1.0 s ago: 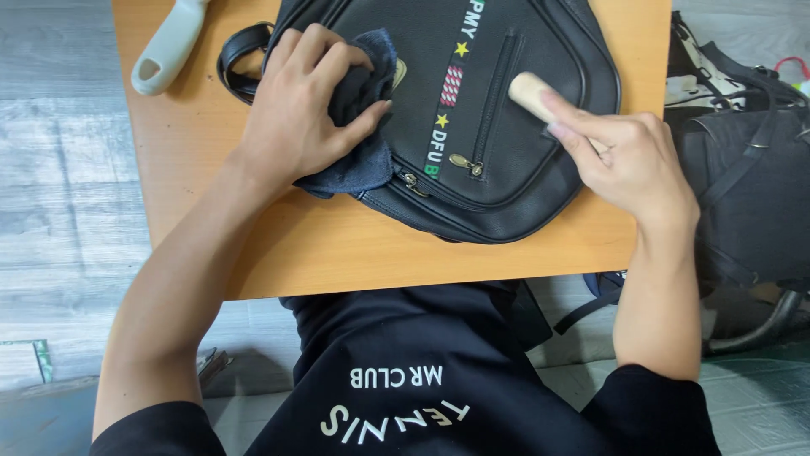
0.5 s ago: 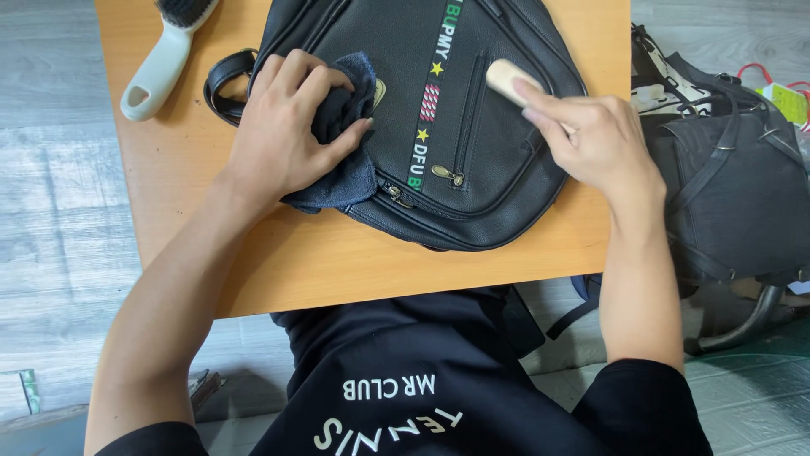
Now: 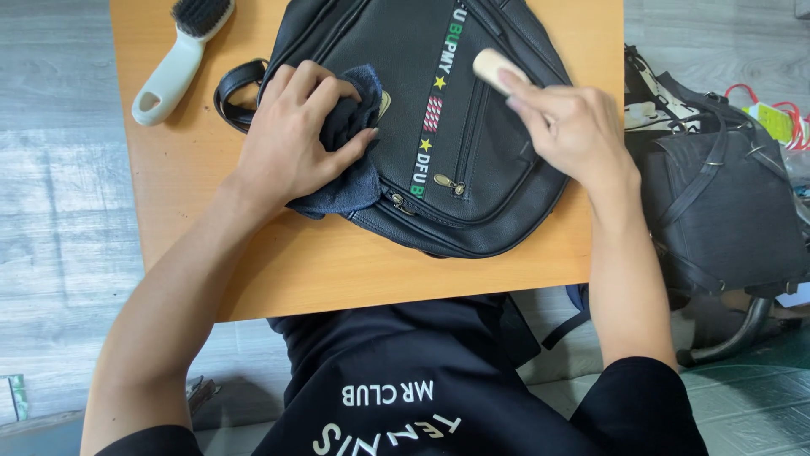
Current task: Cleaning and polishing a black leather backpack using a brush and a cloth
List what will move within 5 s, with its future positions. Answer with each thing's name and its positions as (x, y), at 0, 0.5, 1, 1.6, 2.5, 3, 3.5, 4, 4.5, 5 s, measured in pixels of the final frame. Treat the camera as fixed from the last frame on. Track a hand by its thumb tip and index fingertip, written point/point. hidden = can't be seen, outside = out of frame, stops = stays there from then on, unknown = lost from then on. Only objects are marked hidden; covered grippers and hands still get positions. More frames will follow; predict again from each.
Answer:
dark blue cloth: (347, 143) (377, 175) (437, 113) (451, 94) (424, 223) (432, 220) (420, 206) (412, 85) (421, 79) (417, 79)
small wooden brush: (506, 79) (521, 33) (516, 44) (527, 32) (528, 32) (539, 33) (552, 35) (564, 36) (568, 6) (560, 7)
left hand: (374, 130)/(351, 96) (404, 160)/(395, 139) (474, 72)/(457, 64) (485, 36)/(479, 32) (480, 204)/(481, 184) (487, 188)/(485, 177) (476, 183)/(475, 168) (514, 104)/(518, 98) (461, 23)/(464, 21) (473, 44)/(475, 38)
right hand: (522, 98)/(510, 71) (528, 59)/(530, 24) (523, 65)/(526, 28) (529, 58)/(536, 18) (531, 54)/(537, 11) (529, 62)/(549, 91) (521, 67)/(543, 82) (559, 36)/(566, 6) (565, 39)/outside (560, 39)/outside

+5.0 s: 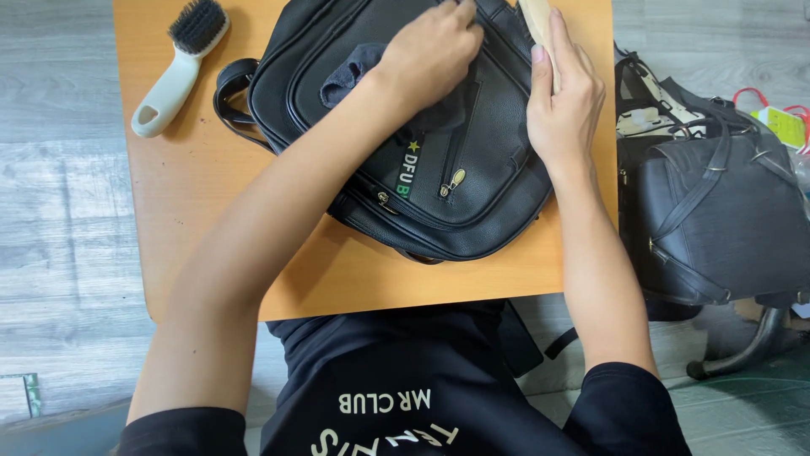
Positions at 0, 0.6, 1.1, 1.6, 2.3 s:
dark blue cloth: (408, 91) (383, 110) (354, 169) (389, 185) (386, 101)
small wooden brush: (539, 20) (539, 29) (540, 42) (534, 40) (543, 42)
left hand: (461, 57)/(462, 50) (454, 84)/(449, 78) (422, 207)/(423, 195) (459, 220)/(460, 208) (470, 120)/(467, 112)
right hand: (540, 51)/(555, 12) (540, 52)/(553, 12) (540, 53)/(545, 18) (536, 52)/(542, 16) (542, 51)/(541, 24)

